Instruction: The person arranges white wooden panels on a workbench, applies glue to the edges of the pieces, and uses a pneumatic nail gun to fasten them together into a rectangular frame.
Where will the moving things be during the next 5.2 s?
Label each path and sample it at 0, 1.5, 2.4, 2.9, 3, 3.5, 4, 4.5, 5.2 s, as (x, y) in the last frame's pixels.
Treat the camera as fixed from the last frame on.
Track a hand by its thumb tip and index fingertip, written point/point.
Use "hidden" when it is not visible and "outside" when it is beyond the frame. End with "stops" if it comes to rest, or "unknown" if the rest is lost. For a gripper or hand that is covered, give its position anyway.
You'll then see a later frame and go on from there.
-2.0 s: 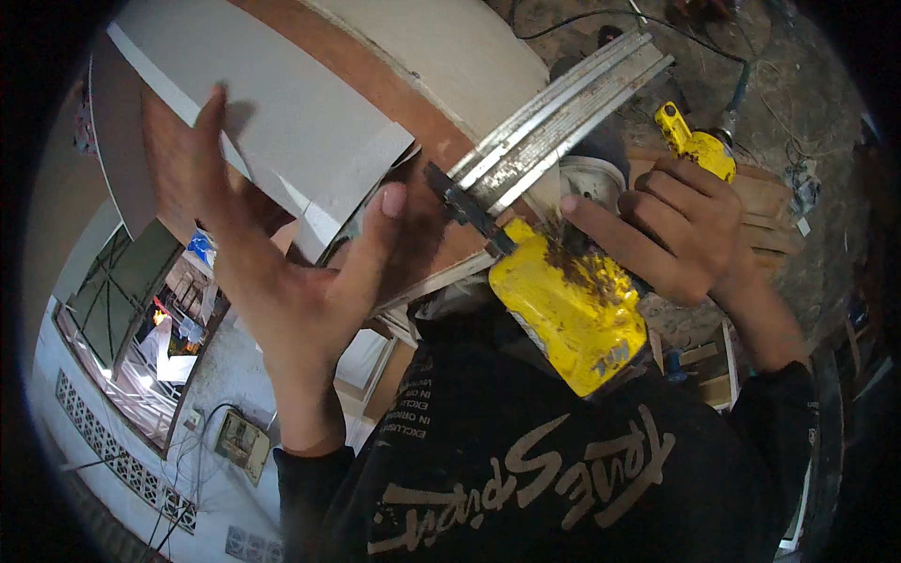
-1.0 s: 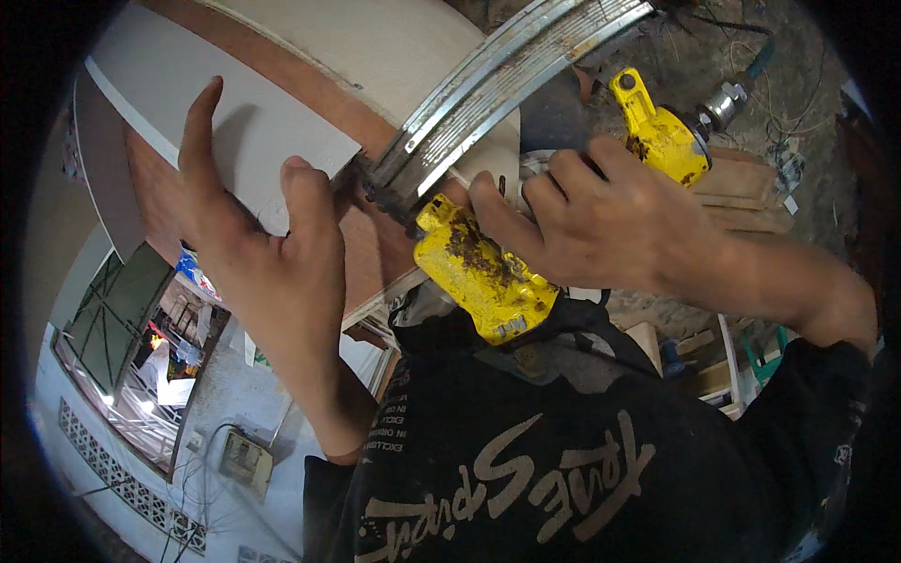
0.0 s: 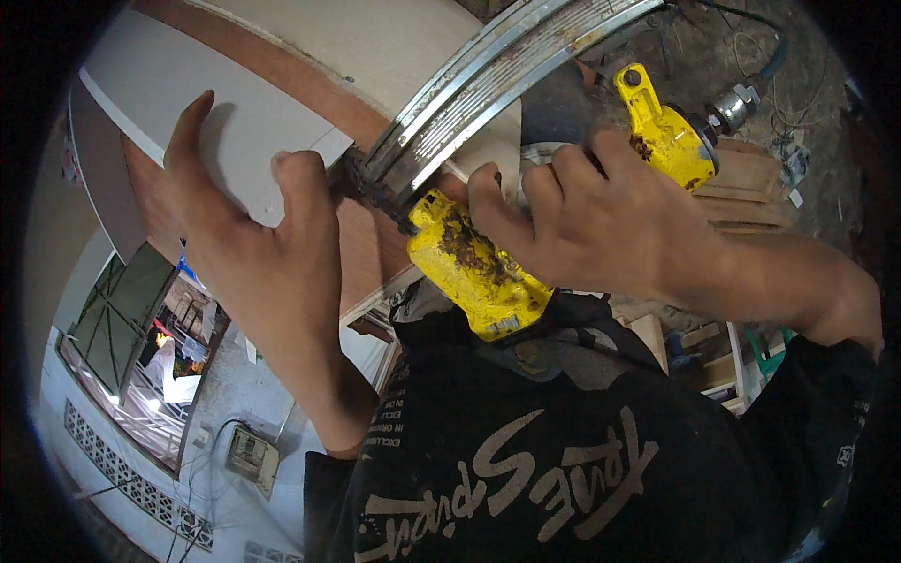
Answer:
yellow pneumatic nail gun: (487, 225) (477, 227) (478, 220) (485, 215) (485, 215) (483, 206) (481, 204) (567, 218) (549, 225)
left hand: (278, 156)/(214, 91) (289, 138)/(162, 99) (292, 125)/(188, 77) (302, 110)/(204, 66) (303, 107)/(203, 65) (309, 100)/(208, 59) (313, 98)/(212, 54) (295, 105)/(175, 92) (328, 145)/(211, 141)
right hand: (536, 205)/(507, 177) (517, 190)/(486, 159) (536, 180)/(500, 138) (549, 163)/(511, 115) (551, 159)/(514, 111) (559, 141)/(520, 89) (570, 138)/(529, 75) (634, 153)/(605, 91) (615, 149)/(573, 87)

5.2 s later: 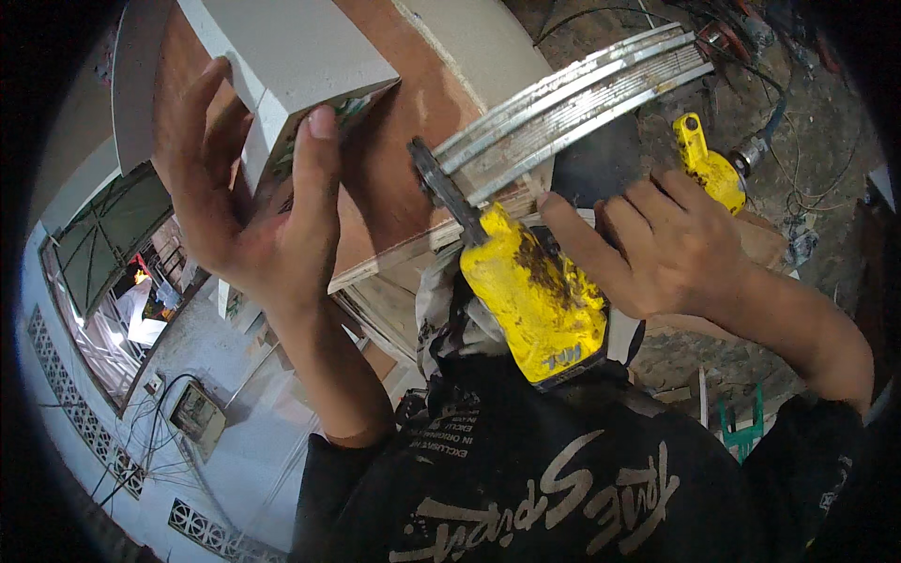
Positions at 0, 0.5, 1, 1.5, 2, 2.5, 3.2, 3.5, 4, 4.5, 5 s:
yellow pneumatic nail gun: (542, 253) (535, 231) (533, 186) (564, 169) (568, 166) (546, 175) (552, 245) (535, 269) (536, 273) (536, 297) (531, 275)
strip of clear printed protective film: (331, 118) (331, 118) (318, 209) (270, 275) (279, 302) (325, 312) hidden hidden hidden hidden hidden
left hand: (331, 106)/(218, 72) (309, 169)/(301, 141) (320, 212)/(308, 206) (279, 311)/(270, 309) (282, 364)/(278, 363) (306, 350)/(301, 352) (281, 141)/(311, 65) (300, 113)/(317, 91) (297, 122)/(307, 91) (289, 148)/(300, 104) (308, 112)/(323, 84)
right hand: (629, 190)/(601, 116) (636, 194)/(607, 108) (629, 176)/(579, 79) (630, 180)/(551, 112) (632, 178)/(553, 112) (606, 189)/(533, 119) (604, 209)/(556, 186) (586, 225)/(542, 209) (594, 238)/(558, 195) (595, 251)/(562, 215) (596, 243)/(563, 194)

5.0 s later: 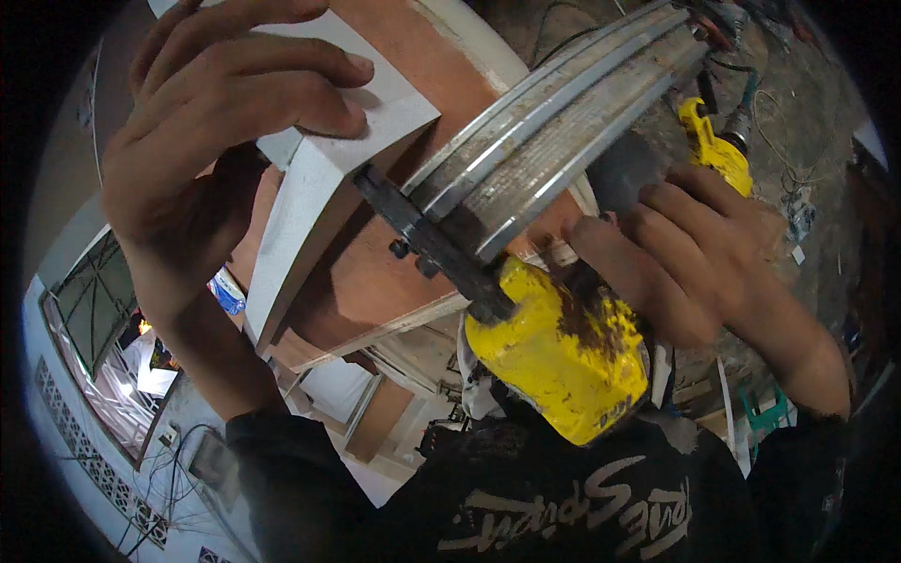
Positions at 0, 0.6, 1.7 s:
yellow pneumatic nail gun: (563, 303) (573, 289) (568, 241)
left hand: (305, 148)/(319, 114) (277, 123)/(318, 71) (293, 130)/(330, 62)
right hand: (624, 259)/(590, 214) (615, 248)/(576, 213) (632, 207)/(586, 162)

